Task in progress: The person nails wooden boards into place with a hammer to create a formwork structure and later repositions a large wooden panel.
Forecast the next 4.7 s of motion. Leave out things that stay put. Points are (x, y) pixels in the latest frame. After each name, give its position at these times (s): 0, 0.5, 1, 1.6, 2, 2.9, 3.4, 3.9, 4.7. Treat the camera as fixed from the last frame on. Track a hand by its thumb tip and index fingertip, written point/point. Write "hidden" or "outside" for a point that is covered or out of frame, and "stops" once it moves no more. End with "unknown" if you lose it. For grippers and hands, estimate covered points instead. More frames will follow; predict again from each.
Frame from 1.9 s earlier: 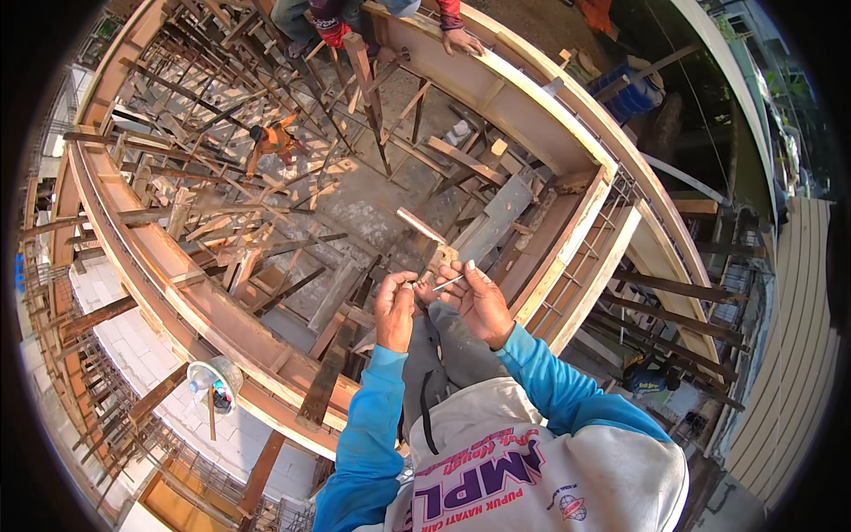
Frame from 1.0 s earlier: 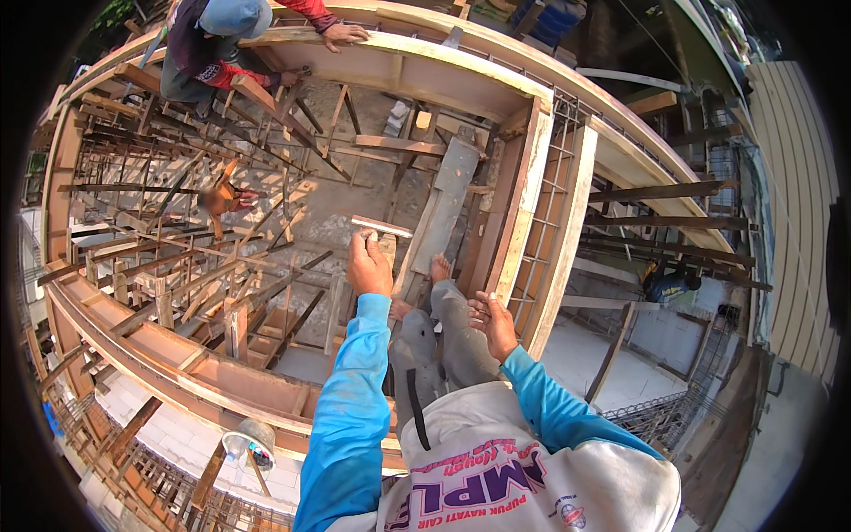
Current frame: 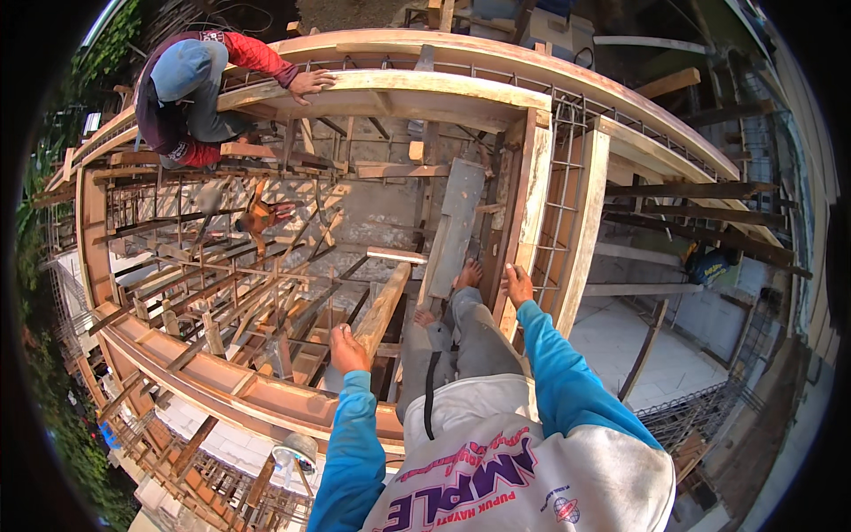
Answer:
hatchet with wooden handle: (403, 49) (403, 49) (403, 49) (403, 49) (403, 49) (396, 61) (397, 102) (438, 130) (448, 136)
left hand: (350, 327)/(347, 326) (347, 332)/(345, 331) (351, 335)/(349, 334) (352, 350)/(352, 347) (360, 371)/(349, 372) (342, 367)/(345, 372) (338, 381)/(338, 382) (332, 360)/(331, 361) (324, 213)/(326, 213)
right hand: (509, 264)/(507, 268) (514, 262)/(517, 263) (507, 252)/(513, 252) (481, 149)/(482, 149) (409, 49)/(410, 59) (411, 41)/(405, 42) (391, 106)/(387, 100) (447, 137)/(445, 128) (453, 147)/(457, 144)

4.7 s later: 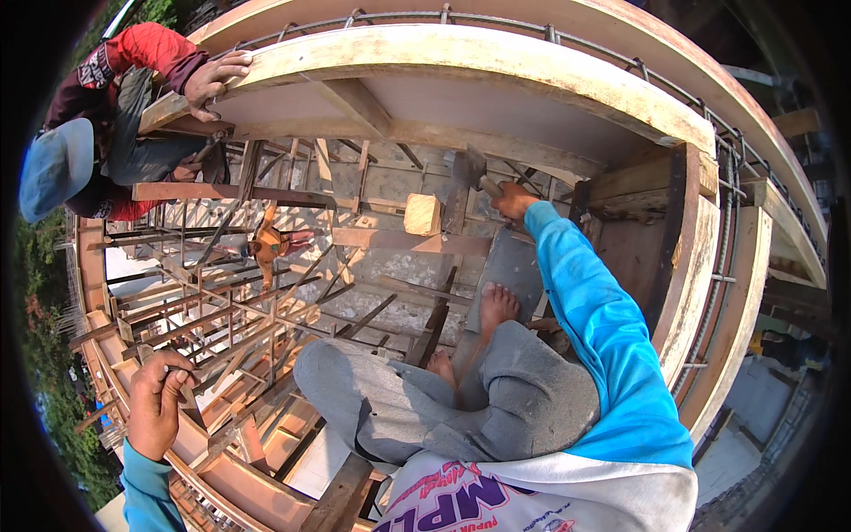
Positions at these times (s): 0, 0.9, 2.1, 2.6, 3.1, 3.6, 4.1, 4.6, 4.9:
hatchet with wooden handle: (485, 182) (478, 178) (486, 147) (476, 149) (480, 140) (488, 150) (491, 181) (487, 156) (515, 156)
small bunch of nails: (186, 376) (390, 153) hidden hidden (406, 158) (428, 170) (423, 163) stops
left hand: (182, 381)/(186, 382) (397, 156)/(402, 155) (457, 141)/(459, 138) (456, 145)/(456, 144) (418, 156)/(423, 152) (428, 178)/(429, 168) (425, 172)/(423, 164) stops
right hand: (492, 202)/(500, 196) (493, 203)/(499, 193) (497, 174)/(503, 153) (496, 182)/(499, 164) (491, 167)/(498, 147) (493, 173)/(500, 157) (495, 226)/(508, 220) (504, 202)/(516, 196) (494, 183)/(507, 173)

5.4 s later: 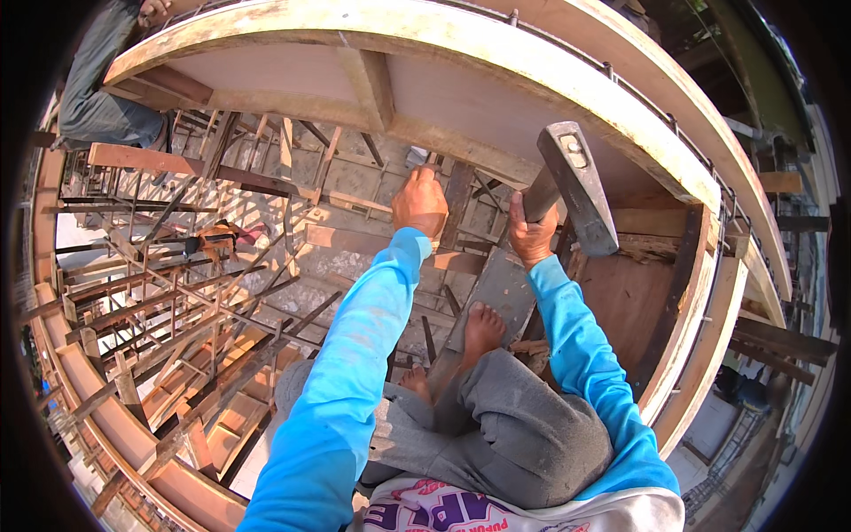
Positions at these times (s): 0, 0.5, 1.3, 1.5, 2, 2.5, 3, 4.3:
hatchet with wooden handle: (555, 186) (554, 188) (483, 175) (560, 148) (515, 145) (485, 170) (467, 194) (481, 197)
small bunch of nails: (432, 164) (425, 161) (420, 159) (419, 159) (414, 160) (411, 163) (412, 162) (402, 166)
left hand: (434, 182)/(434, 172) (435, 182)/(432, 174) (430, 178)/(427, 168) (427, 177)/(421, 171) (425, 178)/(419, 171) (422, 176)/(415, 172) (421, 177)/(418, 168) (412, 174)/(410, 165)
right hand: (513, 198)/(524, 194) (511, 203)/(522, 196) (490, 230)/(501, 220) (510, 174)/(525, 172) (498, 191)/(509, 183) (491, 218)/(500, 204) (481, 245)/(490, 248) (480, 246)/(486, 245)

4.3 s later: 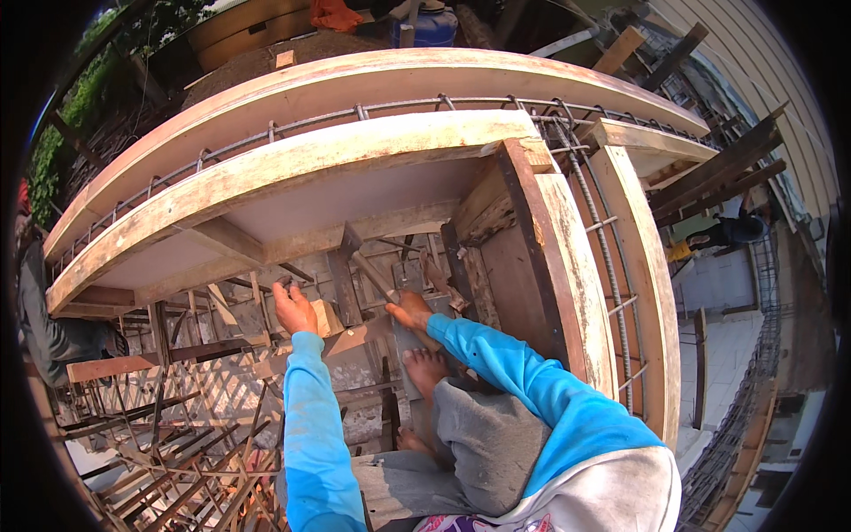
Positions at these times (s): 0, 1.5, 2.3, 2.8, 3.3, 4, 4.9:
hatchet with wooden handle: (366, 266) (371, 267) (368, 269) (342, 155) (376, 123) (375, 132) (391, 124)
small bunch of nails: (285, 282) (298, 279) (218, 367) outside (304, 414) hidden hidden
left hand: (295, 284)/(290, 278) (305, 280)/(301, 276) (218, 369)/(220, 358) outside (305, 408)/(311, 401) outside/(199, 525) unknown
right hand: (387, 305)/(395, 301) (397, 301)/(411, 306) (393, 307)/(394, 295) (336, 197)/(341, 186) (360, 124)/(372, 122) (362, 126)/(374, 127) (369, 116)/(383, 116)

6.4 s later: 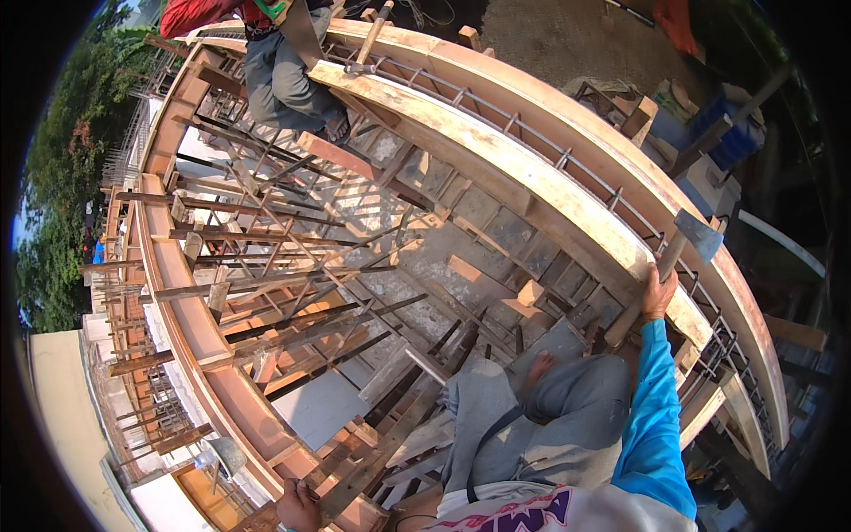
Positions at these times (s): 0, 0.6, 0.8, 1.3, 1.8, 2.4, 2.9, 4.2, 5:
hatchet with wooden handle: (672, 255) (664, 239) (696, 253) (727, 387) (693, 411) (673, 392) (669, 389) stops
left hand: (304, 485)/(304, 486) (317, 452)/(310, 451) (314, 447)/(308, 445) (319, 440)/(311, 438) (326, 434)/(319, 430) (333, 439)/(330, 433) (333, 443)/(333, 436) (332, 442)/(328, 431) (333, 441)/(326, 432)
right hand: (654, 265)/(659, 255) (649, 256)/(654, 248) (694, 253)/(694, 246) (711, 395)/(711, 390) (674, 417)/(674, 414) (653, 413)/(660, 398) (650, 408)/(658, 396) stops

